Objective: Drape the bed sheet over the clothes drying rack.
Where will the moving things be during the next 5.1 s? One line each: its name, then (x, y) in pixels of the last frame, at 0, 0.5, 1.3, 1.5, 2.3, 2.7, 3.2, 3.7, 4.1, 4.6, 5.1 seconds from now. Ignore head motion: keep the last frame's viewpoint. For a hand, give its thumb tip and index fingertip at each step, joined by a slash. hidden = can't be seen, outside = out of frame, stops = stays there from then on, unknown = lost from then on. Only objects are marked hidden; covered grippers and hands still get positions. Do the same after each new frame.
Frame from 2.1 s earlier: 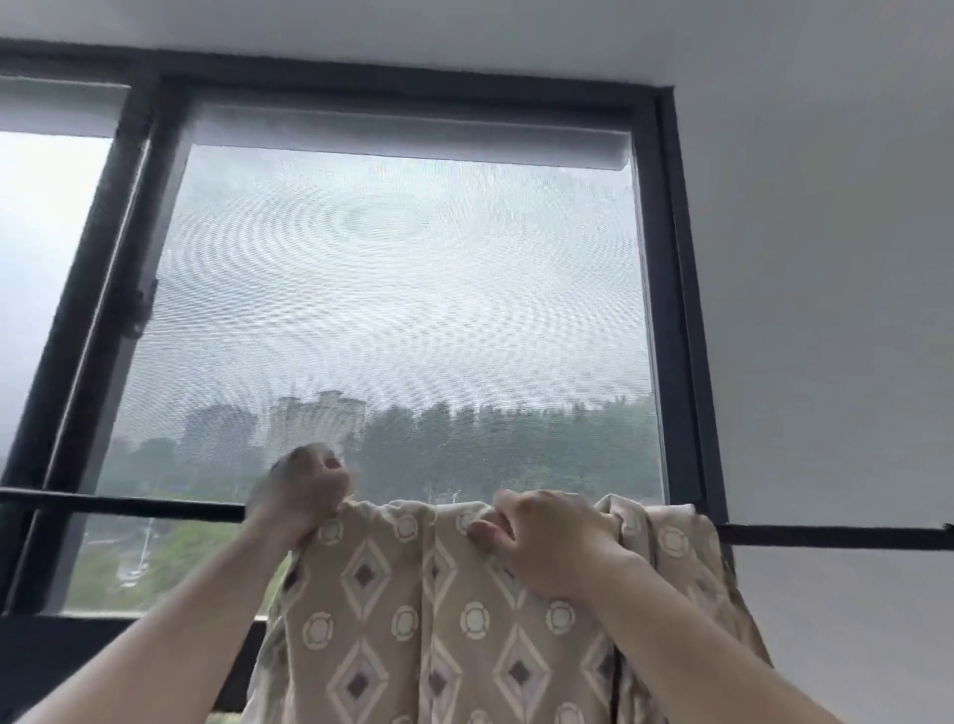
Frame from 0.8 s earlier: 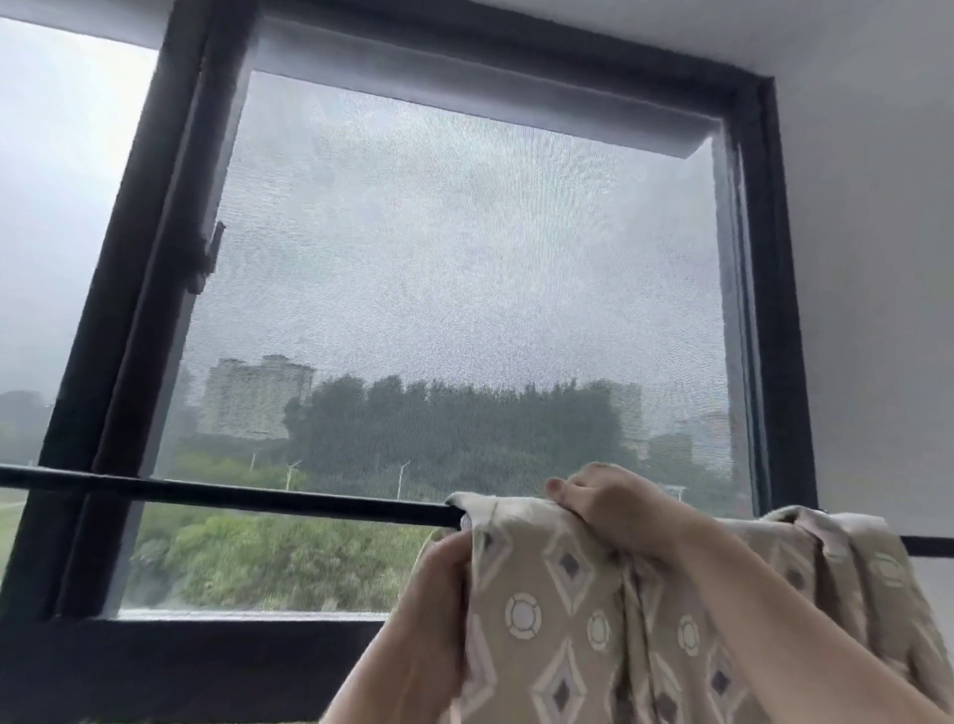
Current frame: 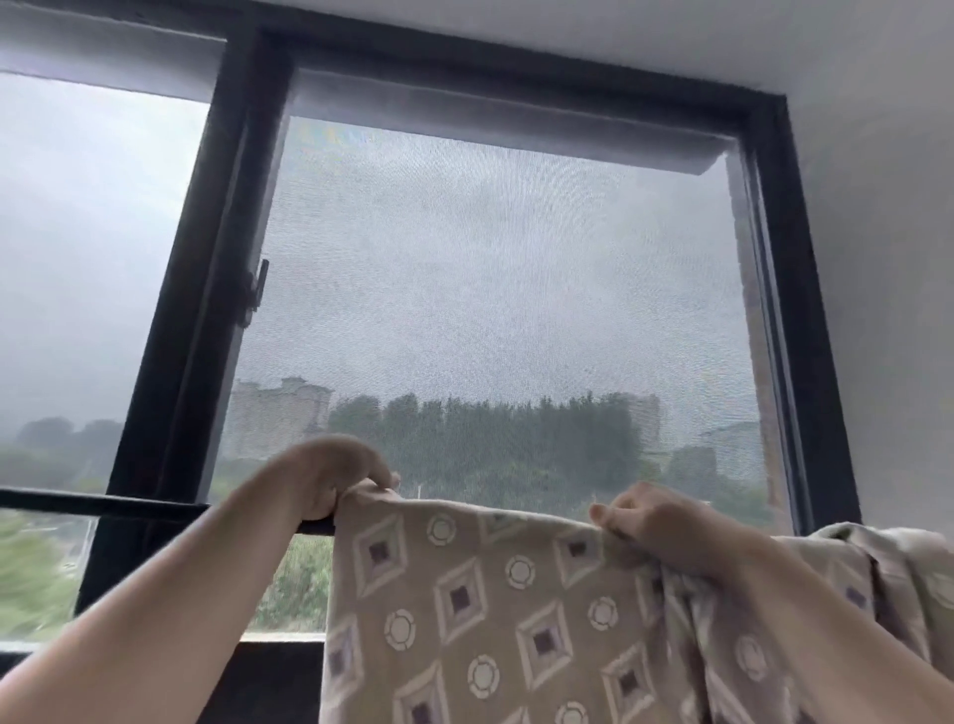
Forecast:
beige diamond-patterned bed sheet: (604, 620) (588, 644) (581, 653) (585, 649) (545, 666) (545, 657) (562, 637) (545, 627) (576, 606) (561, 621) (582, 644)
left hand: (391, 494)/(383, 500) (371, 529)/(345, 517) (389, 645)/(410, 600) (375, 710)/(398, 676) (319, 690)/(337, 664) (349, 580)/(358, 594) (394, 473)/(369, 510) (405, 477)/(374, 512) (382, 462)/(368, 498) (349, 526)/(344, 532) (376, 511)/(367, 514)
right hand: (585, 508)/(636, 541) (477, 508)/(511, 550) (476, 506)/(527, 553) (477, 507)/(525, 552) (470, 506)/(511, 552) (468, 497)/(497, 550) (469, 493)/(508, 550) (534, 570)/(556, 551) (553, 459)/(556, 462) (524, 569)/(529, 567) (423, 540)/(489, 554)

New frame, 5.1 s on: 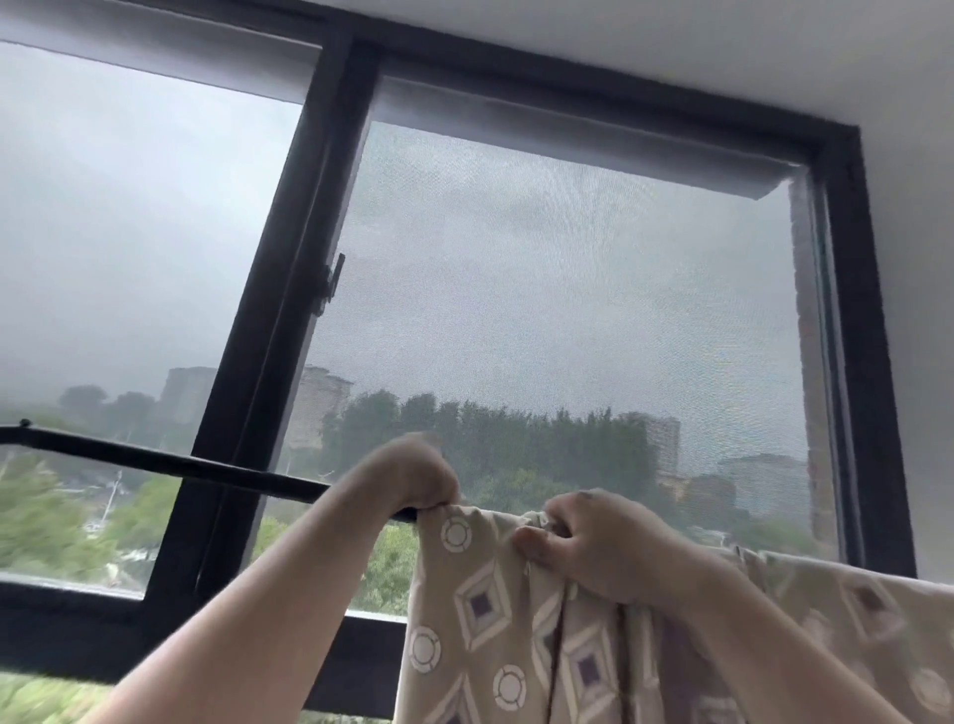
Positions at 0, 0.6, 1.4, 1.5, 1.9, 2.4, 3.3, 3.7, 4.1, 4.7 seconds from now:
beige diamond-patterned bed sheet: (656, 642) (621, 633) (660, 663) (656, 665) (662, 671) (637, 698) (597, 677) (585, 682) (579, 675) (548, 674)
left hand: (451, 498)/(443, 500) (432, 558)/(445, 554) (365, 570)/(388, 581) (355, 527)/(380, 544) (378, 399)/(399, 408) (296, 504)/(291, 522) (298, 505)/(288, 526) (305, 424)/(309, 435) (238, 496)/(230, 508) (178, 516)/(205, 529)
right hand: (508, 528)/(566, 548) (494, 517)/(542, 542) (531, 506)/(578, 552) (538, 507)/(565, 551) (563, 505)/(590, 570) (532, 535)/(566, 562) (488, 496)/(521, 543) (361, 508)/(424, 572) (376, 502)/(420, 557) (381, 502)/(428, 564)

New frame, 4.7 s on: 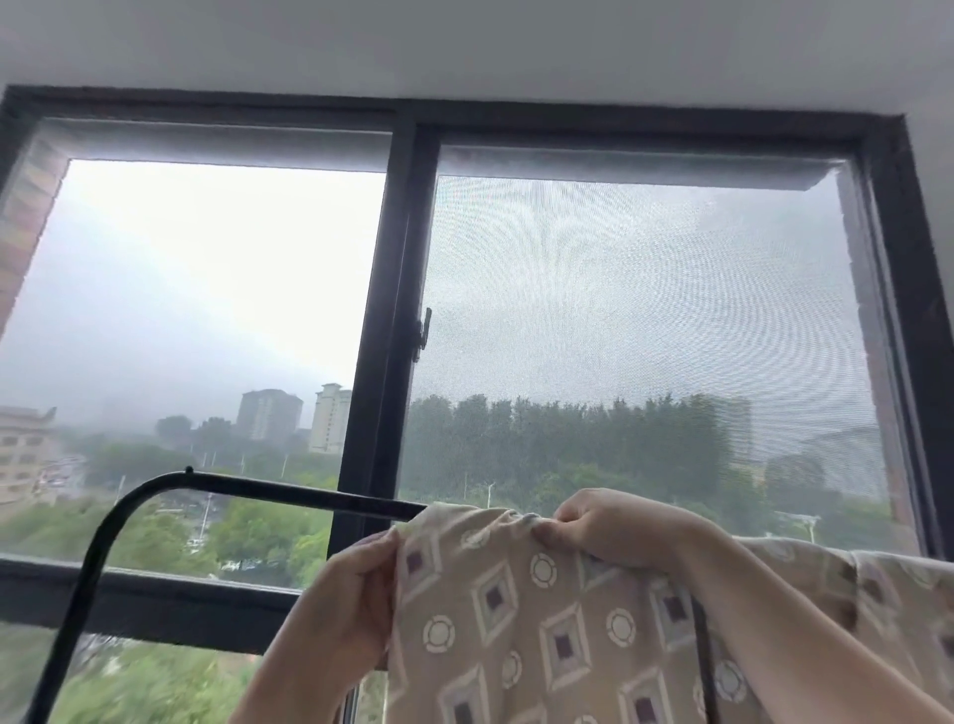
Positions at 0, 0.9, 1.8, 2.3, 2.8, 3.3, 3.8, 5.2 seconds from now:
beige diamond-patterned bed sheet: (656, 627) (621, 599) (733, 630) (662, 624) (648, 597) (658, 637) (647, 617) (616, 599)
left hand: (412, 537)/(425, 544) (441, 390)/(455, 407) (457, 466)/(454, 490) (446, 466)/(446, 484) (421, 468)/(431, 484) (436, 493)/(430, 499) (448, 559)/(417, 579) (443, 434)/(441, 448)
right hand: (525, 521)/(560, 561) (527, 502)/(564, 553) (585, 597)/(626, 644) (681, 486)/(671, 526) (601, 447)/(607, 467) (574, 535)/(581, 574) (560, 511)/(562, 552) (561, 513)/(570, 563)

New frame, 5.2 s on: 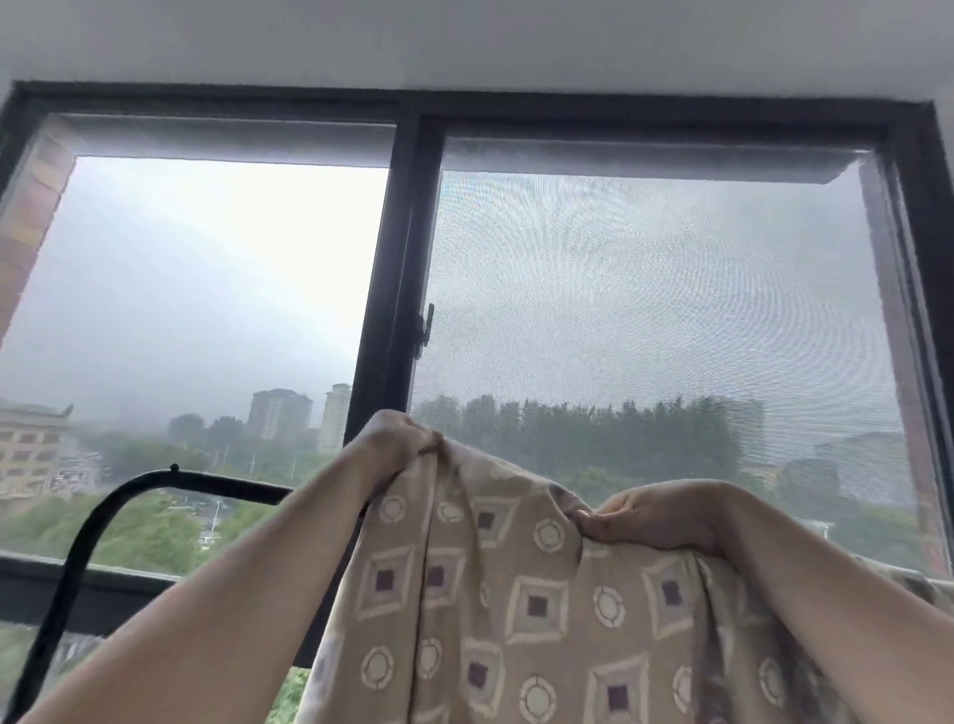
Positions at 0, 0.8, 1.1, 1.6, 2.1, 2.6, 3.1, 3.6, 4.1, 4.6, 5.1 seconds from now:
beige diamond-patterned bed sheet: (626, 612) (611, 623) (602, 627) (723, 671) (736, 686) (784, 654) (828, 716) outside (863, 720) outside outside
left hand: (442, 432)/(440, 446) (387, 534)/(386, 528) (388, 593)/(364, 560) (584, 513)/(519, 541) (582, 508)/(515, 539) (550, 499)/(523, 545) (521, 555)/(517, 584) (767, 550)/(702, 584) (839, 554)/(801, 573) outside outside
right hand: (566, 517)/(576, 572) (559, 518)/(569, 570) (554, 518)/(563, 565) (727, 489)/(724, 511) (758, 685)/(746, 670) (817, 427)/(819, 447) (793, 577)/(814, 631) (874, 554)/outside (952, 578)/outside outside outside

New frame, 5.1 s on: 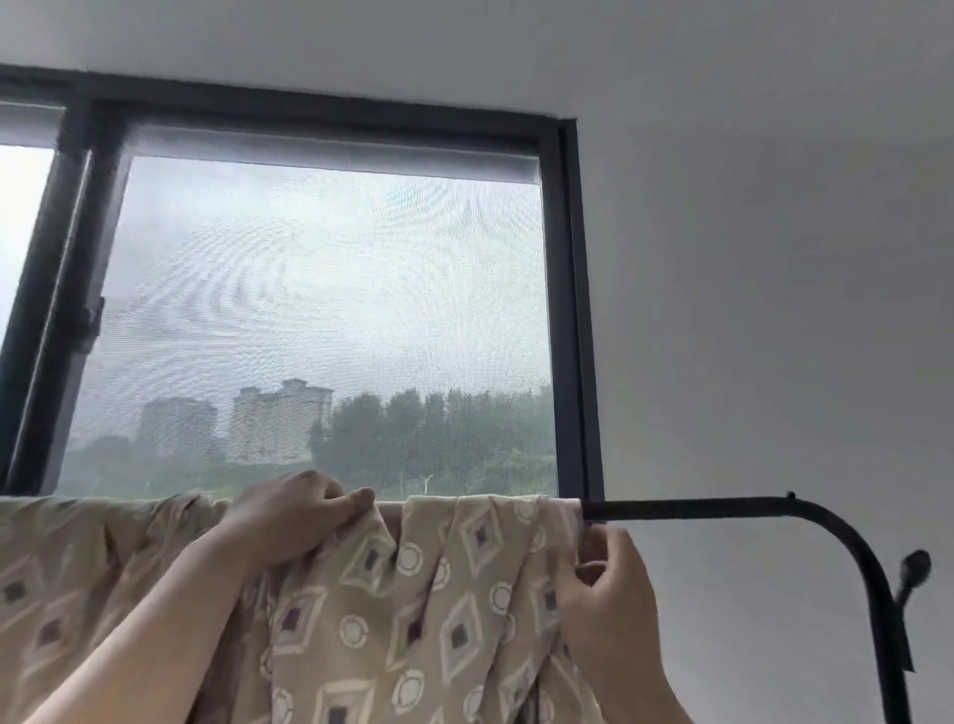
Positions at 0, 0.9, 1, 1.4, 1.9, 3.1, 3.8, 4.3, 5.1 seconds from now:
beige diamond-patterned bed sheet: (306, 620) (302, 615) (308, 614) (321, 611) (334, 597) (430, 603) (424, 597) (432, 612) (441, 596)
left hand: (376, 485)/(329, 519) (403, 492)/(375, 523) (407, 496)/(383, 525) (412, 496)/(388, 524) (422, 495)/(380, 533) (494, 543)/(449, 512) (483, 482)/(453, 514) (479, 488)/(447, 514) (456, 467)/(423, 493)
right hand: (551, 540)/(572, 539) (536, 527)/(521, 527) (551, 535)/(537, 541) (532, 508)/(546, 518) (638, 500)/(621, 516) (730, 491)/(750, 509) (679, 469)/(676, 473) (689, 584)/(687, 590) (696, 434)/(709, 454)

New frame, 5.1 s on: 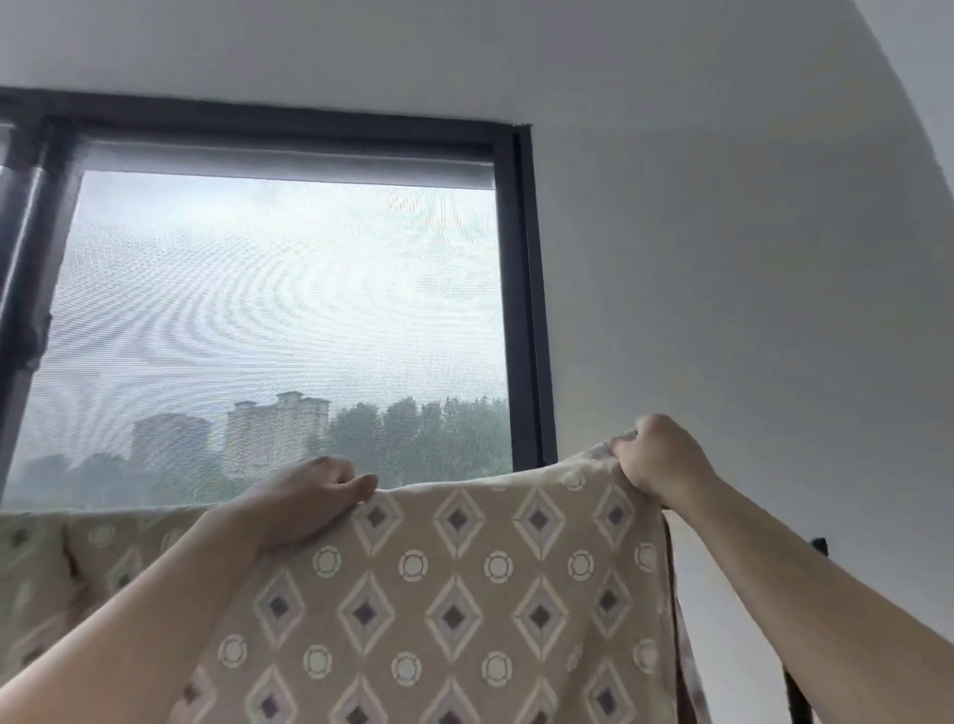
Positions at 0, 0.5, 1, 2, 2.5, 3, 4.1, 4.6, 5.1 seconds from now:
beige diamond-patterned bed sheet: (350, 605) (329, 612) (348, 627) (420, 607) (424, 601) (411, 583) (375, 638) (338, 629) (309, 605)
left hand: (375, 473)/(342, 501) (376, 495)/(333, 528) (435, 504)/(420, 514) (523, 499)/(491, 517) (521, 501)/(494, 511) (501, 468)/(473, 502) (461, 477)/(440, 502) (373, 523)/(313, 526) (343, 532)/(308, 527)
right hand: (616, 433)/(628, 453) (611, 477)/(628, 498) (617, 548)/(609, 555) (595, 601)/(617, 586) (604, 574)/(580, 555) (639, 463)/(647, 478) (546, 489)/(578, 516) (539, 475)/(591, 513) (378, 524)/(413, 533)

